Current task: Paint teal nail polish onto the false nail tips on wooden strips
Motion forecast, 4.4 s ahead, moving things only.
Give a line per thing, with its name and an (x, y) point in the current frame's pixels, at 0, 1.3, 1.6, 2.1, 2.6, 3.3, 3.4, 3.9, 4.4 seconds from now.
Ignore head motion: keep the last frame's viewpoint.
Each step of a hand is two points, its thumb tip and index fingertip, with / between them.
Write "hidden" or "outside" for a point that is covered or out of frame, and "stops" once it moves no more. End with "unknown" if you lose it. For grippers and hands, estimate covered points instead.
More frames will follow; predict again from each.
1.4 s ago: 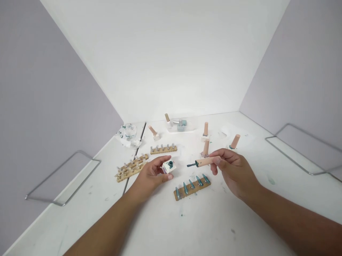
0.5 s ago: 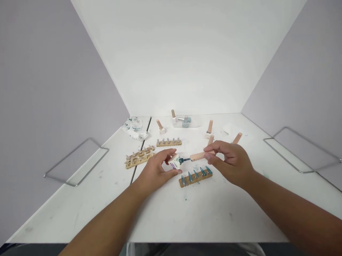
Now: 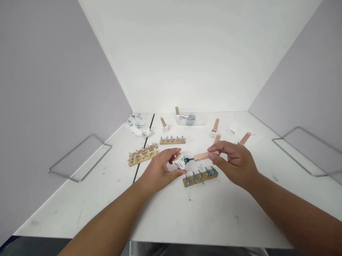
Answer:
peach polish cap with brush: (203, 156) (181, 154) (180, 152) stops
left hand: (184, 171)/(179, 151) (182, 168)/(181, 150) (183, 166)/(180, 150) (183, 165)/(180, 149) (183, 164)/(181, 147) (139, 140)/(170, 135) (119, 135)/(168, 134) (138, 127)/(138, 124) (142, 136)/(142, 133)
right hand: (210, 153)/(210, 155) (183, 151)/(184, 155) (180, 150)/(180, 152) (181, 148)/(179, 154) (181, 149)/(174, 146) (275, 186)/(263, 147) (268, 188)/(258, 152) (255, 186)/(252, 159) (246, 199)/(242, 171)

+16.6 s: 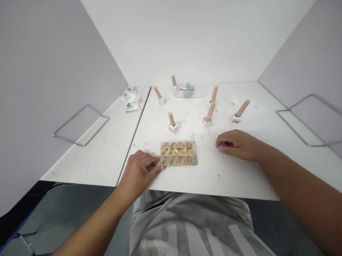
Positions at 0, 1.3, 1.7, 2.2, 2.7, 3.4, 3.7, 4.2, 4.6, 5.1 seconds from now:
white bottle of teal nail polish: (174, 127) (174, 127) (174, 127) (174, 127) (174, 127) (172, 128) (169, 126) (158, 123) (156, 124) (152, 120)
peach polish cap with brush: (172, 119) (172, 119) (172, 119) (172, 119) (172, 119) (172, 121) (171, 117) (165, 116) (171, 115) (173, 116)
left hand: (161, 166)/(160, 164) (148, 161)/(152, 155) (151, 159)/(161, 150) (153, 156)/(160, 147) (143, 131)/(150, 127) (172, 129)/(174, 125) (170, 129)/(172, 125) (161, 129)/(159, 124) (160, 131)/(161, 125) (156, 126)/(159, 124)
right hand: (221, 150)/(222, 152) (204, 152)/(204, 153) (207, 152)/(194, 151) (207, 152)/(194, 148) (219, 143)/(219, 146) (217, 144)/(214, 143) (209, 137)/(205, 135) (168, 117)/(168, 116) (176, 115)/(174, 114) (178, 114)/(176, 115)

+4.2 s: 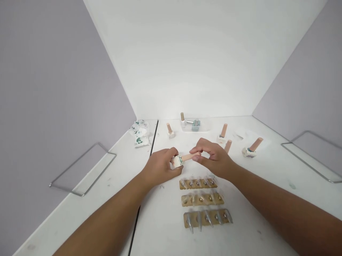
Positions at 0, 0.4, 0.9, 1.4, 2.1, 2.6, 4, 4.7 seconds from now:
white bottle of teal nail polish: (177, 161) (177, 164) (171, 159) (171, 158) (170, 158) (175, 163) stops
peach polish cap with brush: (190, 156) (196, 155) (198, 156) (191, 168) (192, 165) (192, 166) (191, 167) (189, 172)
right hand: (192, 157)/(189, 155) (198, 153)/(194, 152) (202, 153)/(198, 153) (192, 167)/(192, 170) (192, 163)/(193, 165) (192, 165)/(192, 167) (191, 165)/(193, 170) (190, 171)/(194, 176)

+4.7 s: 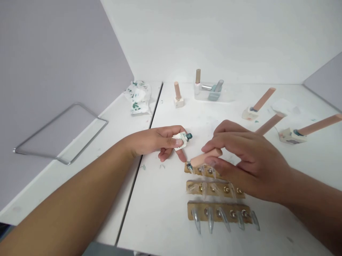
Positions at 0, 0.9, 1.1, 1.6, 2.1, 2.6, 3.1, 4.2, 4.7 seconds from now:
white bottle of teal nail polish: (181, 140) (181, 140) (181, 140) (181, 140) (181, 141) (173, 137) (165, 151) (169, 158) (169, 156)
peach polish cap with brush: (206, 157) (210, 153) (207, 154) (207, 165) (211, 158) (229, 141) (220, 137) (202, 150) (206, 147)
left hand: (188, 144)/(187, 145) (188, 144)/(187, 145) (187, 144)/(187, 145) (187, 145)/(185, 146) (187, 145)/(186, 145) (180, 144)/(178, 140) (173, 162)/(175, 149) (177, 168)/(179, 157) (174, 167)/(176, 160)
right hand: (206, 155)/(211, 162) (211, 151)/(210, 155) (210, 154)/(214, 159) (210, 158)/(215, 166) (210, 156)/(214, 162) (232, 138)/(229, 139) (226, 134)/(220, 130) (208, 152)/(203, 148) (210, 150)/(206, 148)

